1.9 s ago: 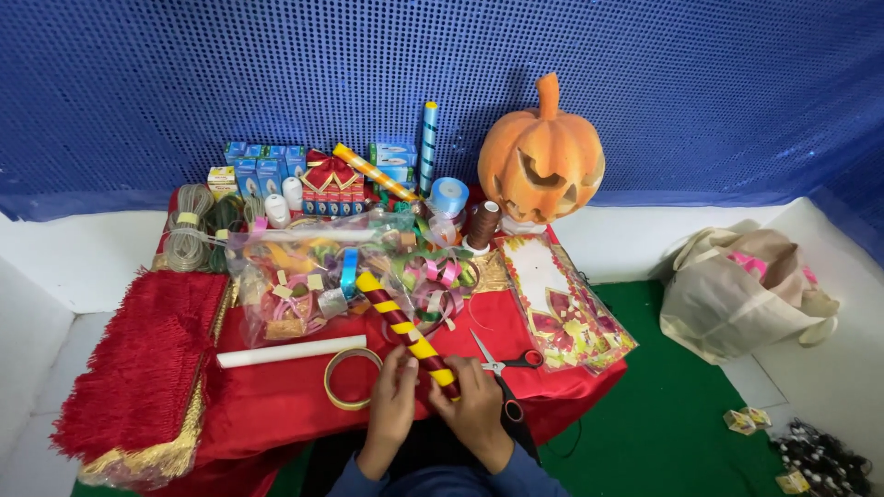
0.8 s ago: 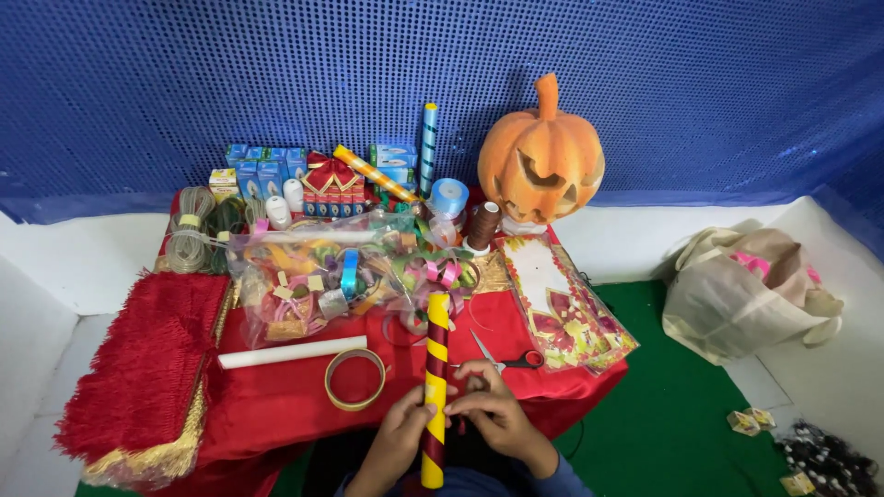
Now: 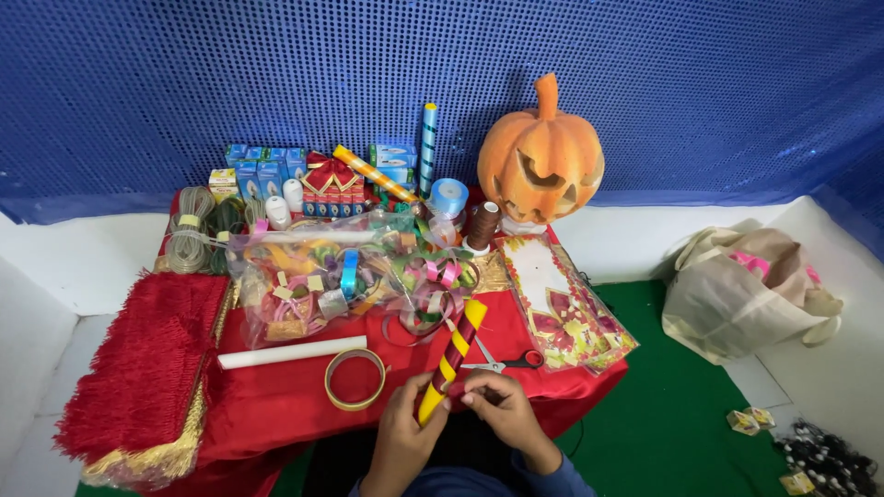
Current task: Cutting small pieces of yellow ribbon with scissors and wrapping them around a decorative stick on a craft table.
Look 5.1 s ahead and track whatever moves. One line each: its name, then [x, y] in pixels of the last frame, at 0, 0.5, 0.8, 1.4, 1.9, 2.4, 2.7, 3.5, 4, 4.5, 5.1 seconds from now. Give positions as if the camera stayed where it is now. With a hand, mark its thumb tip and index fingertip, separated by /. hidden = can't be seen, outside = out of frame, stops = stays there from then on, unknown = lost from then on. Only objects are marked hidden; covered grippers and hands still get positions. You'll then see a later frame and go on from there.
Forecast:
yellow stick with maroon spiral: [450, 363] [452, 365] [454, 365] [450, 363] [450, 367] [448, 373] [450, 376] [449, 384] [463, 380] stops
maroon ribbon: [447, 373] [448, 378] [448, 379] [448, 369] [448, 370] [448, 370] [450, 372] [452, 373] [464, 378] [466, 375] [472, 374]
left hand: [445, 404]/[433, 376] [445, 403]/[437, 375] [451, 404]/[445, 378] [442, 397]/[443, 377] [439, 396]/[446, 383] [439, 395]/[448, 384] [436, 397]/[443, 384] [437, 396]/[442, 385] [448, 403]/[457, 390] [449, 402]/[448, 383] [454, 404]/[451, 383]
right hand: [464, 396]/[462, 393] [452, 396]/[448, 387] [454, 391]/[469, 389] [456, 394]/[469, 390] [457, 395]/[470, 389] [455, 394]/[468, 387] [455, 394]/[468, 389] [455, 395]/[462, 390] [454, 392]/[455, 372] [451, 397]/[453, 374] [464, 398]/[465, 383]

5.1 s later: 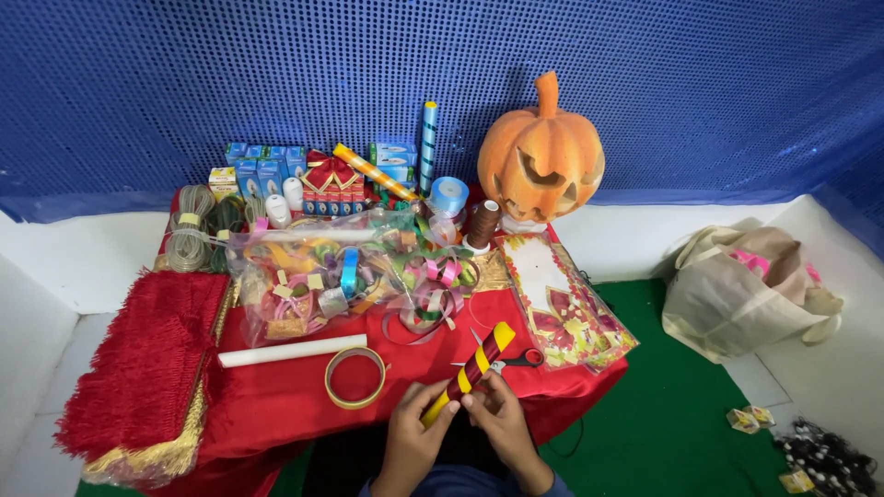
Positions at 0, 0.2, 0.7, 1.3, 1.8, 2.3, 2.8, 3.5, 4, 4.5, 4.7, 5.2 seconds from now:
left hand: [453, 403]/[450, 382] [455, 403]/[451, 381] [456, 402]/[450, 378] [457, 402]/[458, 381] [462, 406]/[468, 425] [461, 408]/[452, 438] stops
right hand: [463, 397]/[465, 381] [463, 396]/[469, 381] [462, 392]/[469, 384] [464, 390]/[462, 376] [471, 396]/[466, 389] [494, 388]/[488, 382] [595, 350]/[593, 339] [580, 361]/[577, 356] [578, 361]/[577, 358] [578, 361]/[577, 359] [576, 360]/[579, 360] [568, 355]/[568, 347]

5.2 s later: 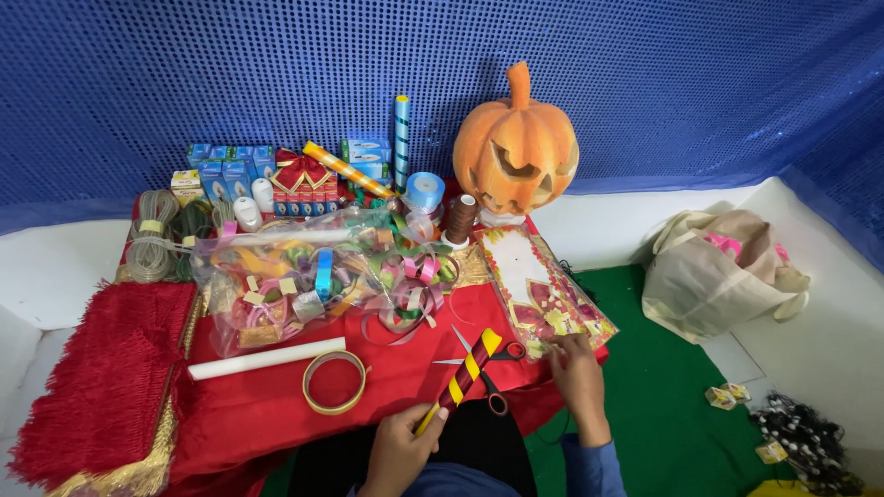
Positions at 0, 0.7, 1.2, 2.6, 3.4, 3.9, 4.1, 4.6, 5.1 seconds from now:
small piece of beige tape: hidden hidden [526, 350] [453, 401] stops
left hand: [444, 410]/[439, 437] [446, 410]/[442, 436] [444, 408]/[442, 432] [443, 409]/[444, 414] [444, 410]/[446, 414] [449, 412]/[447, 404] [446, 412]/[442, 421] [448, 415]/[442, 415] [450, 416]/[438, 404]
right hand: [550, 349]/[550, 340] [540, 355]/[543, 353] [538, 357]/[532, 358] [458, 406]/[455, 410] [458, 405]/[456, 409] [460, 402]/[469, 403] [456, 403]/[465, 400] [458, 405]/[480, 395] [458, 402]/[481, 395]

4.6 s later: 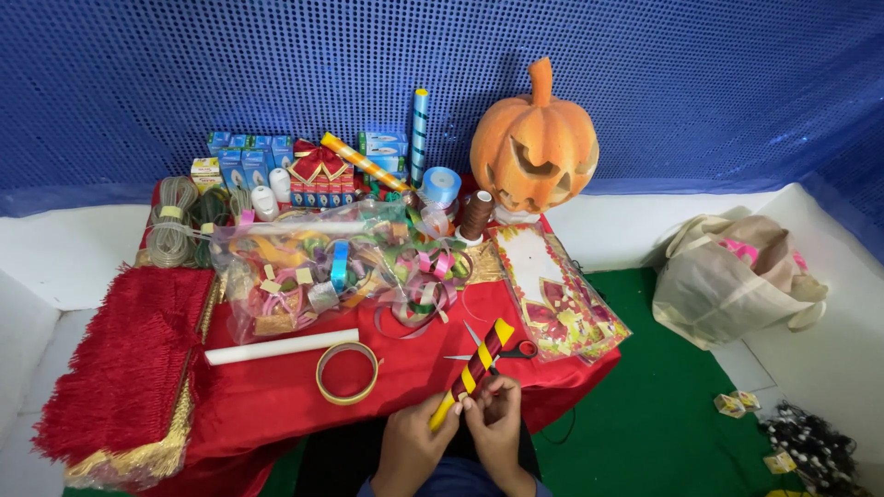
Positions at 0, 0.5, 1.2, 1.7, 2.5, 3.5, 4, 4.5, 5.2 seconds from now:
left hand: [458, 408]/[452, 408] [460, 410]/[448, 398] [458, 413]/[448, 396] [461, 412]/[447, 392] [461, 414]/[458, 399] [459, 401]/[452, 436] [458, 400]/[451, 434] [465, 414]/[457, 392] [465, 412]/[455, 394]
right hand: [467, 399]/[490, 390] [468, 396]/[491, 390] [464, 398]/[494, 355] [464, 395]/[480, 360] [467, 395]/[485, 343] [469, 397]/[493, 349] [465, 398]/[476, 354] [465, 396]/[477, 348] [467, 394]/[472, 358]

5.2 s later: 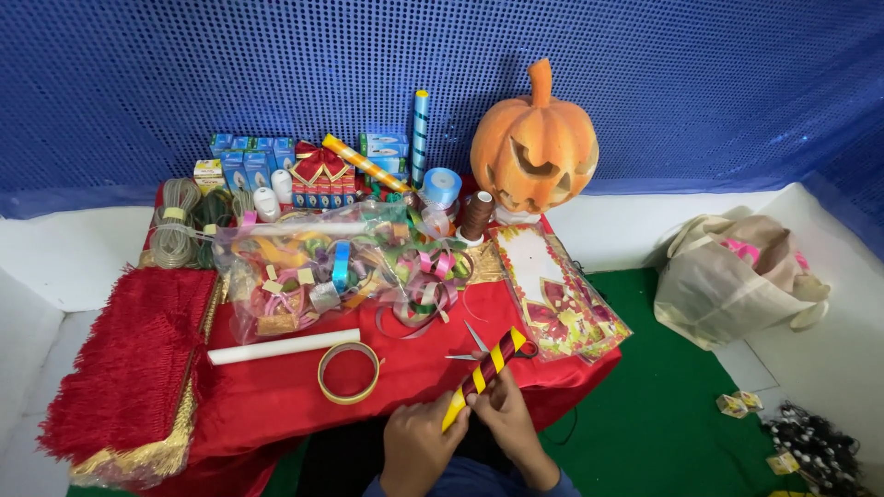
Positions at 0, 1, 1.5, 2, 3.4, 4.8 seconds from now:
yellow stick with maroon spiral: [482, 377] [466, 396] [472, 385] [458, 367] [464, 367] [458, 372]
maroon ribbon: [488, 371] [473, 378] [478, 374] [458, 368] stops
left hand: [466, 411]/[456, 394] [457, 404]/[474, 426] [443, 408]/[449, 429] [438, 408]/[438, 422] [447, 412]/[443, 395] [450, 407]/[447, 394]
right hand: [468, 393]/[473, 357] [472, 403]/[458, 383] [474, 392]/[468, 384] [446, 414]/[448, 403] [470, 396]/[468, 397] [459, 404]/[461, 412]

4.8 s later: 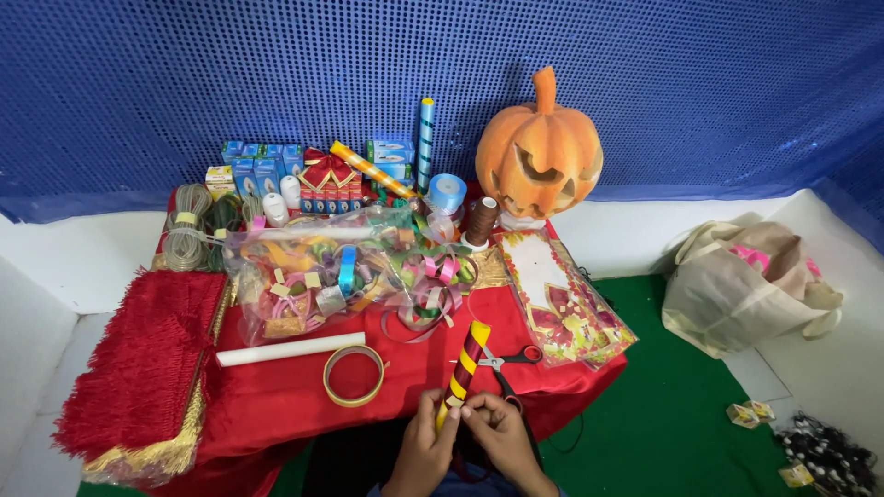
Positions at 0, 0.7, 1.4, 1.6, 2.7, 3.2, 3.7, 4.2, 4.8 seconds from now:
yellow stick with maroon spiral: [461, 377] [463, 377] [476, 385] [469, 379] [449, 385] [451, 390] [448, 397] [450, 398] [461, 382]
left hand: [453, 411]/[451, 399] [455, 412]/[450, 401] [463, 421]/[450, 402] [457, 415]/[446, 401] [444, 402]/[445, 405] [445, 402]/[454, 396] [435, 401]/[432, 393] [435, 402]/[435, 392] [454, 428]/[440, 402]
right hand: [463, 409]/[464, 417] [466, 404]/[464, 382] [462, 406]/[457, 399] [454, 402]/[448, 385] [451, 417]/[451, 392] [461, 409]/[461, 407] [458, 409]/[455, 402] [457, 412]/[448, 399] [460, 403]/[457, 396]

